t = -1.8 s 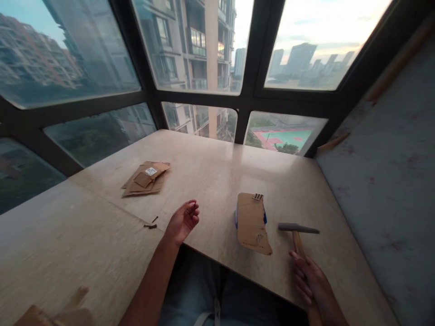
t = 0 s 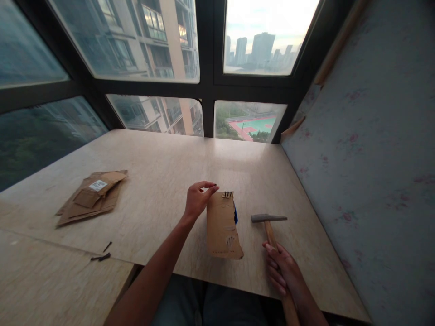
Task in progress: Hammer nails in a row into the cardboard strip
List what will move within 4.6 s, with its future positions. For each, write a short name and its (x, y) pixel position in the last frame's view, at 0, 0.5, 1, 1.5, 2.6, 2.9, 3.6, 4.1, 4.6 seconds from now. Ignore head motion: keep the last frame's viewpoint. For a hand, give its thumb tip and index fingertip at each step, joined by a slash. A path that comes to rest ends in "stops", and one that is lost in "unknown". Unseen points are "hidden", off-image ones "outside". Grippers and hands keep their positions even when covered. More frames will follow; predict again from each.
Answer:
wooden-handled hammer: (271, 238) (272, 239) (274, 239) (274, 238) (273, 238) (278, 226) (247, 201) stops
small dark nail: (217, 187) (214, 185) (216, 188) (221, 192) (223, 193) (223, 193) (222, 194) (223, 194) hidden
left hand: (218, 187)/(216, 187) (218, 185)/(217, 188) (219, 189)/(217, 190) (222, 192)/(221, 191) (222, 193)/(225, 195) stops
right hand: (268, 245)/(266, 249) (269, 245)/(268, 250) (272, 245)/(267, 248) (271, 244)/(267, 247) (269, 244)/(266, 248) (274, 234)/(269, 236) (243, 205)/(249, 214) stops

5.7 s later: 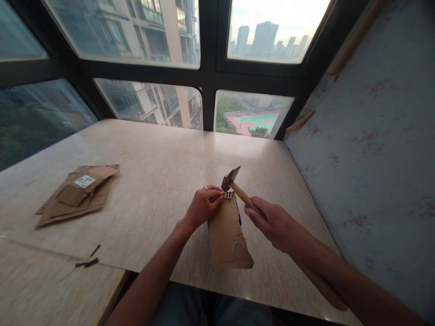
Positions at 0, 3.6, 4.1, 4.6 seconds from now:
wooden-handled hammer: (250, 204) hidden hidden (305, 283)
small dark nail: (90, 264) (47, 274) (184, 203) (216, 186)
left hand: (223, 196)/(226, 198) (64, 268)/(53, 267) (188, 209)/(185, 197) (219, 189)/(217, 189)

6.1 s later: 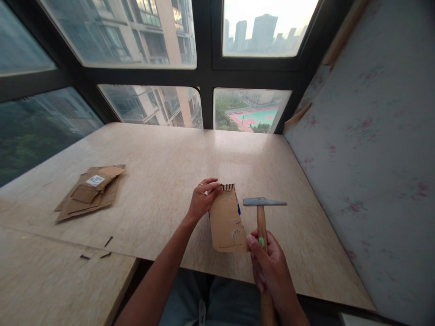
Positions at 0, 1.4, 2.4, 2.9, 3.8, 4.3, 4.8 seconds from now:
wooden-handled hammer: (262, 228) (245, 194) (243, 194) (244, 192) (243, 194) (240, 196) (231, 202)
left hand: (221, 188)/(223, 186) (220, 188)/(224, 189) (221, 190)/(224, 189) (222, 190)/(224, 189) (222, 190)/(223, 189) (189, 199)/(190, 194) (67, 276)/(66, 267)
right hand: (250, 235)/(252, 238) (241, 196)/(248, 204) (239, 196)/(245, 202) (240, 195)/(247, 201) (239, 197)/(244, 203) (234, 195)/(241, 203) (224, 211)/(233, 218)

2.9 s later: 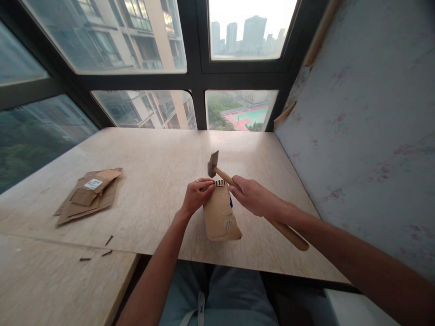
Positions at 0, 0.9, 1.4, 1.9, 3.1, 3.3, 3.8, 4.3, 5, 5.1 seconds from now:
wooden-handled hammer: (234, 185) (233, 187) (229, 188) (220, 193) (241, 192) (242, 188) (239, 186) (237, 186) stops
small dark nail: (85, 259) (85, 259) (85, 259) (85, 259) (174, 194) (202, 179) (209, 182) stops
left hand: (215, 186)/(217, 185) (215, 186)/(216, 185) (184, 195)/(185, 191) (71, 274)/(70, 266) (174, 195)/(174, 191) (203, 182)/(204, 179) (208, 184)/(211, 183) stops
right hand: (230, 188)/(236, 193) (229, 190)/(234, 195) (224, 188)/(230, 194) (214, 201)/(223, 208) (235, 197)/(245, 206) (236, 195)/(244, 203) (234, 190)/(241, 199) (233, 192)/(239, 200) stops

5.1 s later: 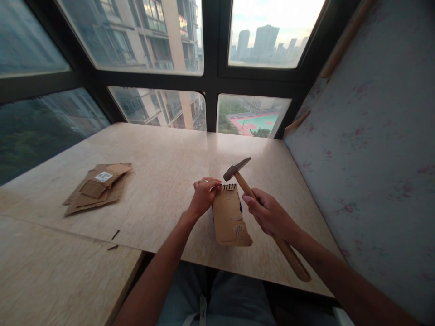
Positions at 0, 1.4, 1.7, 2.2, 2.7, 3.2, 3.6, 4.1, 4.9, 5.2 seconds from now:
wooden-handled hammer: (249, 193) (245, 195) (247, 189) (246, 192) (247, 201) (235, 212) (241, 211) (244, 199) stops
small dark nail: (113, 247) (113, 247) (113, 247) (113, 247) (113, 247) (113, 251) (112, 240) (208, 189) (219, 187) (219, 187)
left hand: (219, 187)/(223, 187) (219, 189)/(222, 193) (220, 188)/(224, 189) (220, 189)/(222, 186) (144, 223)/(145, 217) (110, 252)/(116, 248) (116, 239)/(117, 238) (210, 185)/(210, 185) (220, 186)/(220, 185) (219, 187)/(220, 185)
right hand: (244, 196)/(249, 205) (241, 200)/(247, 207) (243, 193)/(248, 201) (244, 198)/(247, 205) (244, 209)/(246, 217) (229, 224)/(233, 227) (233, 224)/(237, 227) (237, 203)/(241, 211) (241, 200)/(244, 208) (239, 200)/(241, 207)

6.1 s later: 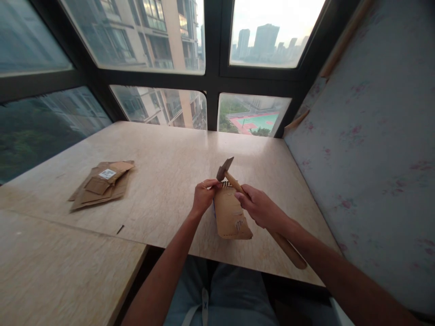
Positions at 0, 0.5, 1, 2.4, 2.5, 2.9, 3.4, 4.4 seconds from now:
wooden-handled hammer: (241, 191) (244, 191) (250, 191) (251, 198) (247, 197) (246, 199) (248, 201) (259, 201)
small dark nail: (120, 230) (120, 230) (120, 230) (120, 230) (120, 230) (119, 230) (122, 216) (215, 184)
left hand: (220, 185)/(223, 185) (221, 185)/(222, 183) (223, 186)/(222, 185) (114, 239)/(114, 233) (110, 240)/(109, 235) (117, 231)/(121, 233) (124, 217)/(125, 215) (214, 184)/(215, 183)
right hand: (237, 195)/(240, 201) (240, 194)/(242, 202) (244, 192)/(249, 202) (244, 205)/(249, 213) (241, 207)/(246, 214) (241, 211)/(245, 217) (244, 214)/(247, 219) (254, 206)/(257, 214)

